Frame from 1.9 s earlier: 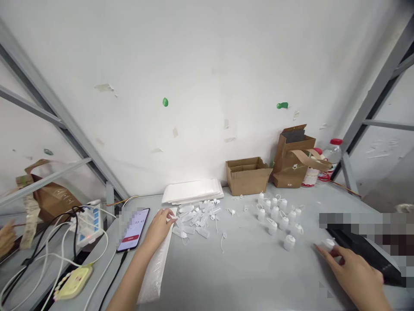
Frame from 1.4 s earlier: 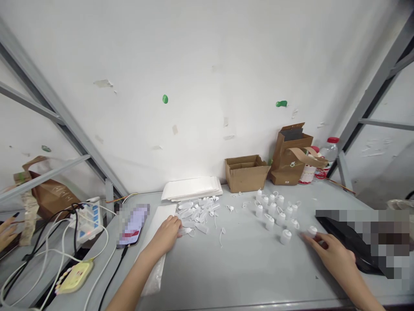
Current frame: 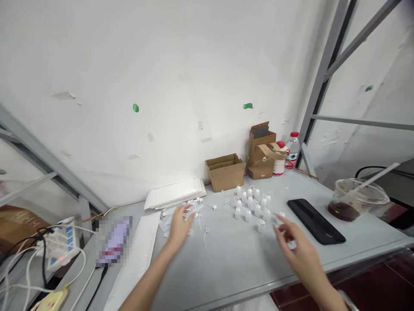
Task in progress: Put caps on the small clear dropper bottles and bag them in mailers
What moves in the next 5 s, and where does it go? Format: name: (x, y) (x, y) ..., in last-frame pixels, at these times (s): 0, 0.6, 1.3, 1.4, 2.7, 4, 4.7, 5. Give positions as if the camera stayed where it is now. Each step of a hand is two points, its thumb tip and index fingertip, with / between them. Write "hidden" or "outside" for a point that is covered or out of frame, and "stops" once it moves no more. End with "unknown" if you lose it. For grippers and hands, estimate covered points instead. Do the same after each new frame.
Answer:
small clear dropper bottle: hidden hidden (212, 208) (214, 207) (202, 224) (215, 201) (209, 212) (203, 220)
white needle-tip cap: (206, 230) hidden hidden hidden (196, 213) hidden (197, 214) (196, 212)
left hand: (193, 211)/(192, 206) (175, 229)/(170, 234) (204, 215)/(205, 212) (209, 226)/(208, 221) (195, 211)/(201, 212) (210, 220)/(217, 216) (198, 210)/(200, 209) (197, 210)/(198, 208)
right hand: (275, 230)/(274, 216) (207, 226)/(202, 230) (212, 204)/(208, 210) (213, 202)/(209, 207) (202, 221)/(201, 229) (216, 203)/(214, 210) (207, 212)/(207, 216) (200, 222)/(202, 226)

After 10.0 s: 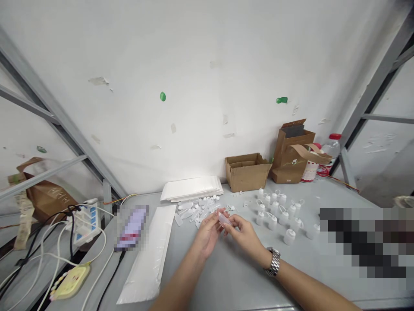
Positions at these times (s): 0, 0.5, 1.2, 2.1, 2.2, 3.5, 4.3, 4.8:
small clear dropper bottle: (224, 220) (224, 220) (224, 221) (229, 207) (229, 207) (225, 212) stops
white needle-tip cap: (221, 216) (221, 215) (221, 215) (231, 213) (231, 213) (228, 216) stops
left hand: (219, 211)/(224, 210) (219, 211)/(223, 210) (220, 211)/(225, 210) (202, 208)/(199, 211) (201, 212)/(196, 218) (199, 216)/(201, 212) (196, 219)/(199, 216) (199, 214)/(200, 214)
right hand: (223, 222)/(226, 227) (225, 219)/(227, 231) (226, 221)/(222, 231) (231, 212)/(229, 220) (231, 212)/(230, 221) (228, 215)/(225, 222) stops

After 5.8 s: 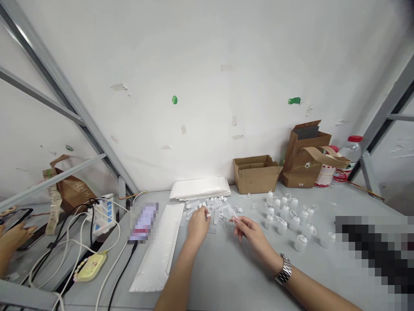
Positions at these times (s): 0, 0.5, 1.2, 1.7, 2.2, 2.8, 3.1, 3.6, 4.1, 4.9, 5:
small clear dropper bottle: (231, 213) (231, 214) (232, 220) stops
left hand: (208, 217)/(209, 214) (207, 213)/(210, 211) (226, 215)/(222, 208) stops
right hand: (234, 217)/(233, 226) (233, 218)/(233, 226) (231, 223)/(233, 223) (232, 228)/(232, 225) (232, 223)/(233, 225) (233, 216)/(230, 226) (231, 221)/(234, 222) (234, 216)/(235, 225) (233, 216)/(231, 225) (231, 220)/(231, 219) (231, 221)/(231, 222)

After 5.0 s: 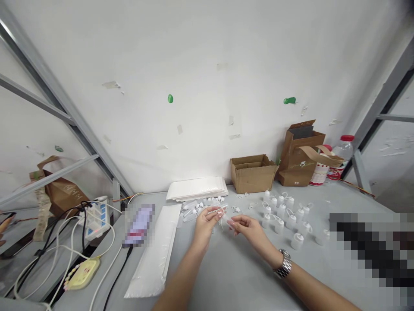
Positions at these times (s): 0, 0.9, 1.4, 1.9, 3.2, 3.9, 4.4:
white needle-tip cap: hidden hidden hidden (225, 216) hidden (227, 208) (222, 216)
left hand: (222, 213)/(219, 209) (223, 213)/(214, 205) (224, 214)/(222, 208) (222, 213)/(224, 211) (221, 212)/(223, 209) (224, 212)/(225, 207) (211, 205)/(214, 202)
right hand: (229, 222)/(229, 222) (232, 218)/(229, 223) (232, 220)/(230, 223) (230, 223)/(230, 220) (233, 216)/(229, 229) (238, 212)/(234, 223) (234, 214)/(231, 230)

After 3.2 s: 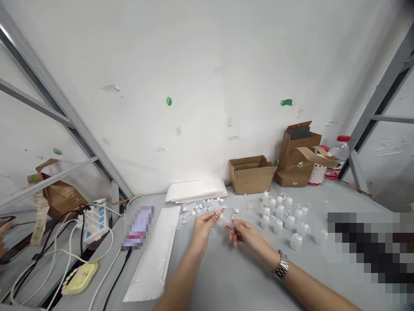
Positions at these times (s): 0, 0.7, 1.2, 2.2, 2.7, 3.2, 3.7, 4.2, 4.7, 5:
small clear dropper bottle: (228, 222) (231, 216) (228, 223) (226, 221) (226, 222) (225, 223) (224, 223) (224, 219) (233, 214) (257, 191)
white needle-tip cap: hidden (226, 209) (220, 218) (220, 216) (220, 217) (219, 217) (220, 218) (221, 214) (232, 209) (257, 188)
left hand: (220, 213)/(222, 211) (222, 213)/(224, 208) (210, 207)/(212, 204) (213, 209)/(213, 208) (213, 210)/(215, 209) (214, 211)/(216, 209) (216, 213)/(219, 212) (227, 218)/(223, 211) (232, 230)/(224, 207) (224, 225)/(220, 207)
right hand: (231, 217)/(228, 230) (237, 213)/(233, 224) (232, 215)/(230, 231) (230, 218)/(230, 231) (230, 219)/(230, 230) (229, 220)/(230, 230) (229, 221)/(228, 232) (232, 217)/(230, 220) (240, 206)/(239, 211) (259, 181)/(258, 186)

